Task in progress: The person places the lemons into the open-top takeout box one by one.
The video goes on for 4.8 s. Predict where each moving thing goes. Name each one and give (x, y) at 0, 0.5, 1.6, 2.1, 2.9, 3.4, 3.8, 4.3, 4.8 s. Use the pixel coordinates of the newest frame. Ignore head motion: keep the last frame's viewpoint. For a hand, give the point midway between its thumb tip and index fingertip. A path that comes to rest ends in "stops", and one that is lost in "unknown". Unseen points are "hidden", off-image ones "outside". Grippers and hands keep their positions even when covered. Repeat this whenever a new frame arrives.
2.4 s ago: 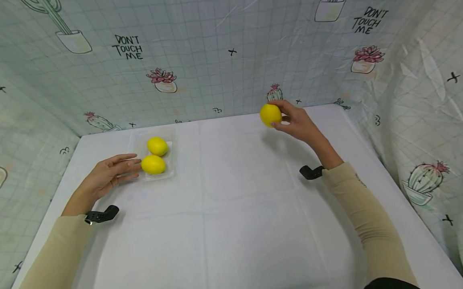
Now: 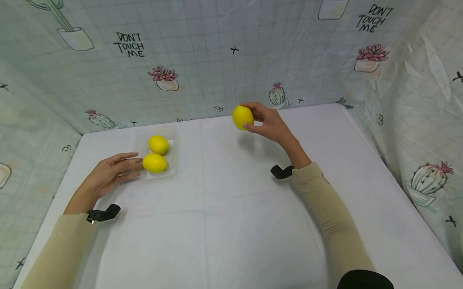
yellow lemon: (243, 118) (235, 121) (215, 120) (202, 116) (169, 131) (161, 146) stops
yellow lemon: (159, 144) (159, 144) (159, 144) (159, 144) (159, 144) (155, 142) (150, 141) stops
right hand: (241, 116) (233, 119) (212, 117) (200, 114) (166, 131) (158, 147) (159, 148) (157, 150) (155, 149)

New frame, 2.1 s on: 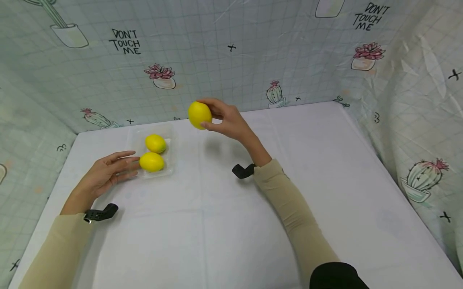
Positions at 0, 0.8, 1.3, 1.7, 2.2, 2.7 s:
yellow lemon: (200, 115) (166, 129) (158, 145) stops
yellow lemon: (156, 144) (156, 144) (152, 141) (147, 139) stops
right hand: (197, 113) (163, 130) (155, 146) (156, 147) (154, 149) (152, 148)

